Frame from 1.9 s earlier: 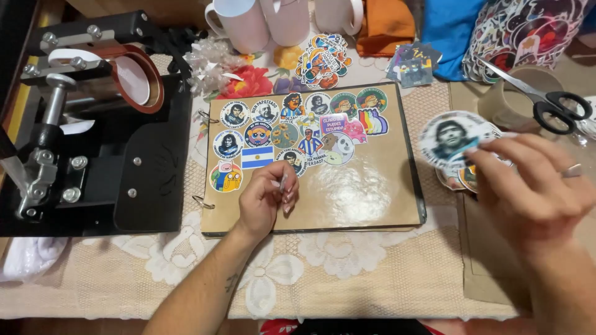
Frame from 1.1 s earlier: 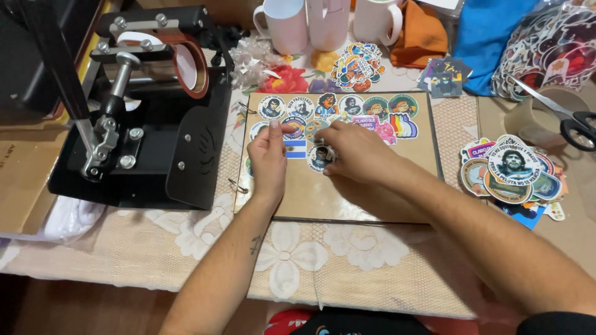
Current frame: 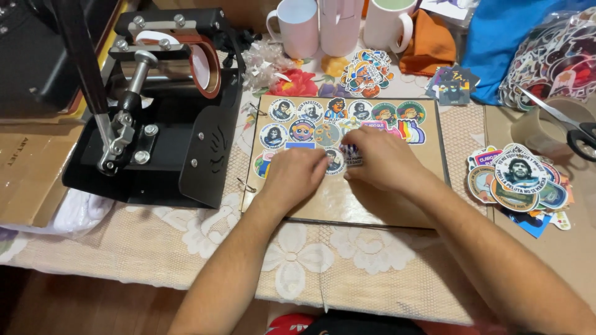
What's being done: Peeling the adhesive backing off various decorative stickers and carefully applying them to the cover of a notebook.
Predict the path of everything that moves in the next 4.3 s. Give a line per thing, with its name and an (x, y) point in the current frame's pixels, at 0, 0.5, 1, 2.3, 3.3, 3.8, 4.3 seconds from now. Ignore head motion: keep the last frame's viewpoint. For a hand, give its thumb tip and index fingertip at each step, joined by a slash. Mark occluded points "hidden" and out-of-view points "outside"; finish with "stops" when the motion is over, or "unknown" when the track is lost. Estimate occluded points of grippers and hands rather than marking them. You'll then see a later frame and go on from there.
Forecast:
small round black-and-white portrait sticker: (332, 161) (332, 161) (332, 161) (358, 163) (370, 155) (361, 164) (360, 168)
left hand: (328, 160)/(324, 161) (333, 171)/(322, 172) (344, 172)/(333, 161) (351, 153)/(353, 163) (357, 157)/(357, 162) (357, 169)/(350, 161) (361, 175)/(352, 171)
right hand: (349, 174)/(346, 143) (360, 178)/(355, 157) (361, 179)/(356, 153) (381, 150)/(373, 147) (367, 170)/(368, 170) (373, 170)/(375, 168) (368, 170)/(364, 168)

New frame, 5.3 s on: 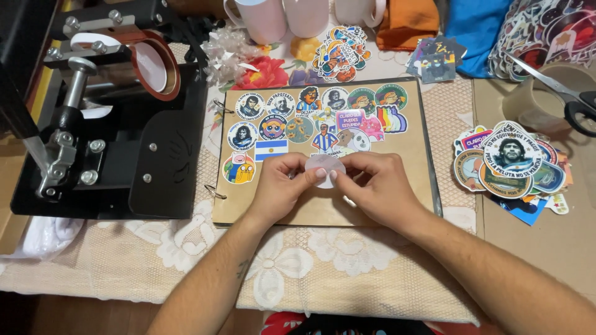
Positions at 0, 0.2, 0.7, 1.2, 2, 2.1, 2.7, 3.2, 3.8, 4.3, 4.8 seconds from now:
small round black-and-white portrait sticker: (325, 170) (327, 170) (337, 160) (345, 174) (370, 135) (393, 140) (525, 167) stops
left hand: (327, 168)/(320, 172) (323, 168)/(322, 173) (318, 163)/(323, 156) (326, 177)/(322, 177) (323, 182)/(296, 198) (322, 177)/(306, 193) (346, 216)/(355, 214) (353, 221)/(350, 221) (352, 225)/(353, 221) (355, 221)/(359, 221) (346, 226)/(345, 226)
right hand: (335, 172)/(331, 170) (338, 170)/(334, 167) (344, 162)/(343, 163) (344, 159)/(343, 169) (384, 137)/(373, 120) (438, 150)/(426, 132) (318, 174)/(311, 159) (237, 193)/(222, 164) (251, 179)/(232, 146) (245, 179)/(236, 153) (238, 163)/(235, 158)

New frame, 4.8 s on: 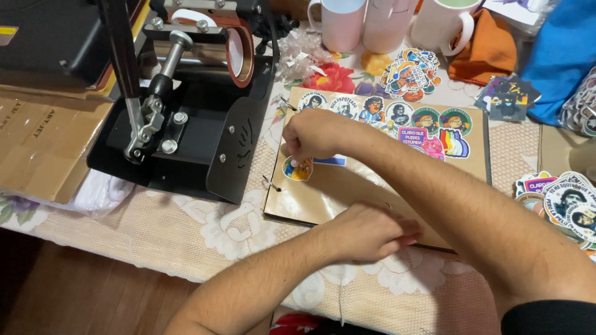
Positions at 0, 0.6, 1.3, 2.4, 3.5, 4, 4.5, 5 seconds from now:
Finn and Jake cartoon sticker: (297, 167) (301, 167) (412, 198) (400, 200) (410, 199) (405, 199) (491, 169) (550, 200)
left hand: (406, 243)/(399, 242) (408, 242)/(397, 245) (386, 178)/(386, 195) (408, 197)/(404, 204) (395, 197)/(397, 211) (397, 201)/(389, 197) (391, 189)/(404, 179) (403, 234)/(413, 237)
right hand: (298, 160)/(295, 154) (300, 160)/(301, 155) (427, 215)/(430, 223) (419, 193)/(410, 204) (433, 190)/(425, 199) (429, 192)/(424, 203) (517, 172)/(513, 167) (502, 210)/(517, 192)

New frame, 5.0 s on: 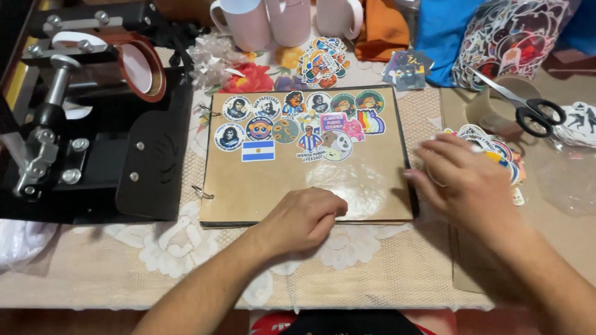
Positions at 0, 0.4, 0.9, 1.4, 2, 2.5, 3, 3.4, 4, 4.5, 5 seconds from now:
Finn and Jake cartoon sticker: (447, 153) (492, 166) stops
left hand: (330, 212)/(341, 213) (343, 224)/(349, 212) (344, 218)/(348, 212) (344, 225)/(348, 209) (345, 222)/(351, 207) (310, 166)/(297, 145) (308, 167)/(297, 144) (308, 166)/(298, 144) (336, 172)/(319, 127) (305, 138)/(309, 132) (291, 132)/(310, 127)
right hand: (408, 170)/(417, 151) (311, 148)/(303, 115) (312, 150)/(306, 125) (309, 149)/(310, 127) (314, 148)/(312, 130) (313, 161)/(314, 114) (343, 127)/(328, 97) (340, 148)/(328, 116) (335, 137)/(333, 134) (319, 143)/(319, 136) (318, 149)/(322, 145)

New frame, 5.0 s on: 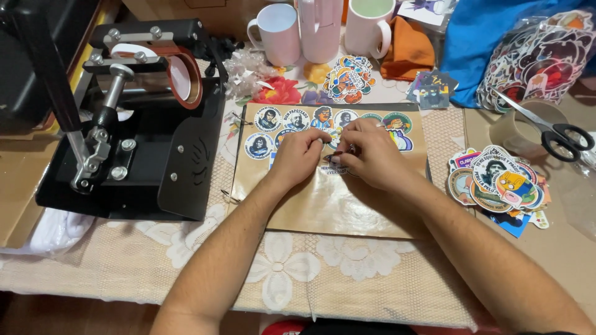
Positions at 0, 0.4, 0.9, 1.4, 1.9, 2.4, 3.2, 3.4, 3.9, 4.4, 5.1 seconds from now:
striped-shirt figure sticker with text: (334, 162) (351, 166) (354, 161) (348, 175) (351, 175) (359, 168) (333, 77) stops
left hand: (314, 141)/(332, 137) (320, 128)/(333, 137) (343, 153)/(343, 158) (354, 172)/(351, 172) (346, 173)/(358, 170) (349, 167)/(349, 170) (336, 165)/(352, 172) (335, 166)/(335, 159) (363, 191)/(341, 145) (339, 144)/(344, 149) (353, 167)/(351, 168)
right hand: (339, 158)/(344, 155) (361, 182)/(354, 182) (360, 165)/(357, 165) (361, 170)/(360, 182) (365, 169)/(365, 183) (372, 163)/(374, 179) (359, 136)/(351, 115) (365, 166)/(354, 135) (362, 154)/(356, 148) (385, 154)/(378, 169) (372, 167)/(371, 170)

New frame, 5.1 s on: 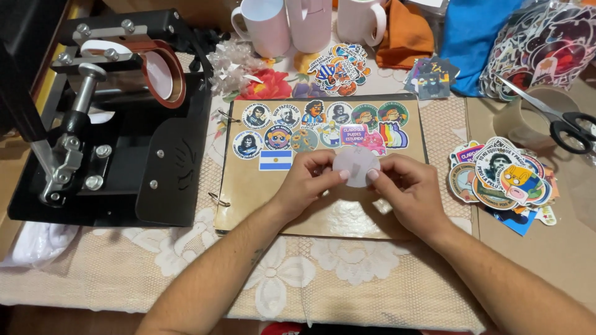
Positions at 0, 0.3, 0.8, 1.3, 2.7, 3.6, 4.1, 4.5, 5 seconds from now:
round three bears sticker: (356, 167) (351, 174) (353, 176) (350, 175) (358, 178) (391, 186) (510, 187) (510, 187) hidden
left hand: (349, 174)/(347, 173) (358, 182)/(347, 181) (357, 176)/(352, 183) (357, 182)/(342, 185) (352, 181)/(350, 183) (334, 164)/(349, 154) (355, 191)/(366, 194) (368, 217)/(369, 196) (366, 214)/(369, 196)
right hand: (369, 173)/(368, 176) (365, 177)/(358, 187) (369, 173)/(362, 184) (366, 179)/(362, 190) (376, 179)/(372, 192) (410, 178)/(416, 179) (528, 191)/(541, 163) (362, 153)/(352, 117) (357, 131)/(353, 122)

